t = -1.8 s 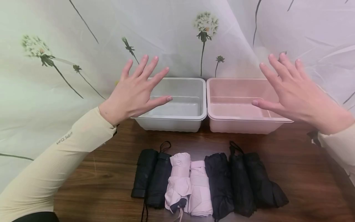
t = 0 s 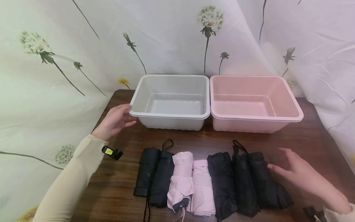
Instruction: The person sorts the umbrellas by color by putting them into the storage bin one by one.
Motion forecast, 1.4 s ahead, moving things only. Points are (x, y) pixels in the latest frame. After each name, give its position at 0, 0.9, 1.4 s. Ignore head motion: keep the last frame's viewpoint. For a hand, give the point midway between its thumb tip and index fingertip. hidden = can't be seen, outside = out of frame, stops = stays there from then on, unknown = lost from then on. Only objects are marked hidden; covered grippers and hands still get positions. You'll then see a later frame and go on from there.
right hand: (265, 156) (254, 171) (253, 171)

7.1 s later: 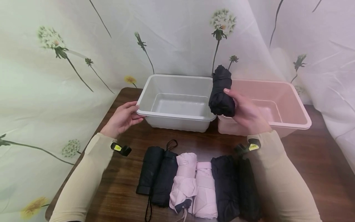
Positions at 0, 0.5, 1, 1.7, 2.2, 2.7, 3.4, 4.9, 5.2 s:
black folded umbrella: (222, 92) (216, 93) (214, 94) (182, 111) stops
right hand: (215, 90) (208, 92) (206, 92) (219, 94) (234, 95) (251, 113) (246, 153) (238, 175) (239, 175)

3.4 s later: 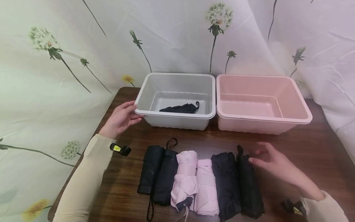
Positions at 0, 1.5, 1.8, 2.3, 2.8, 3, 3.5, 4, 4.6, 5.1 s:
black umbrella in sleeve: (250, 185) (250, 185) (250, 185) (251, 184) (256, 177) (260, 172) (266, 163) (264, 147) (257, 126) (250, 113)
right hand: (246, 150) (239, 172) (239, 172) (240, 172) (245, 164) (248, 159) (254, 152) (254, 140) (250, 115) (243, 108)

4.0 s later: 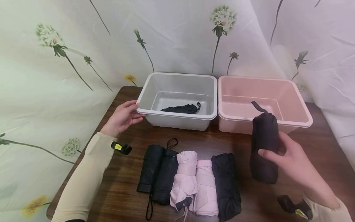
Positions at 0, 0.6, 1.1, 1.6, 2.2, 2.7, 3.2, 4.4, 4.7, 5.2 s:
black umbrella in sleeve: (265, 147) (259, 126) (252, 114) (243, 104) (232, 99) (221, 94) (216, 91) (199, 103) stops
right hand: (255, 141) (251, 116) (244, 108) (235, 99) (224, 92) (213, 89) (207, 85) (220, 94) (224, 98) (236, 115)

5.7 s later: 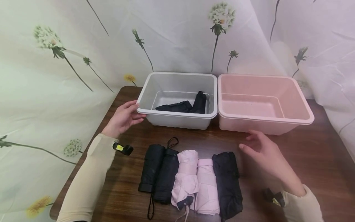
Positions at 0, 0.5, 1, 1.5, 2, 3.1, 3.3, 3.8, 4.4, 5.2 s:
black folded umbrella: (227, 184) (227, 184) (227, 184) (228, 184) (228, 184) (230, 182) (232, 181) (233, 173) (234, 160) (239, 135)
right hand: (236, 137) (225, 156) (222, 165) (220, 165) (219, 167) (224, 172) (224, 172) (227, 167) (231, 155) (239, 137)

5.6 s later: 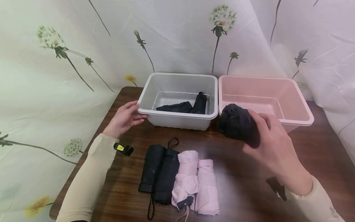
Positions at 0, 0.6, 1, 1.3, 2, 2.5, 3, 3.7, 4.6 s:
black folded umbrella: (241, 125) (236, 110) (225, 98) (214, 92) (194, 87) (182, 89) (177, 93) (179, 97) (179, 97)
right hand: (241, 126) (237, 110) (227, 99) (217, 93) (194, 87) (183, 89) (177, 92) (183, 90) (209, 89)

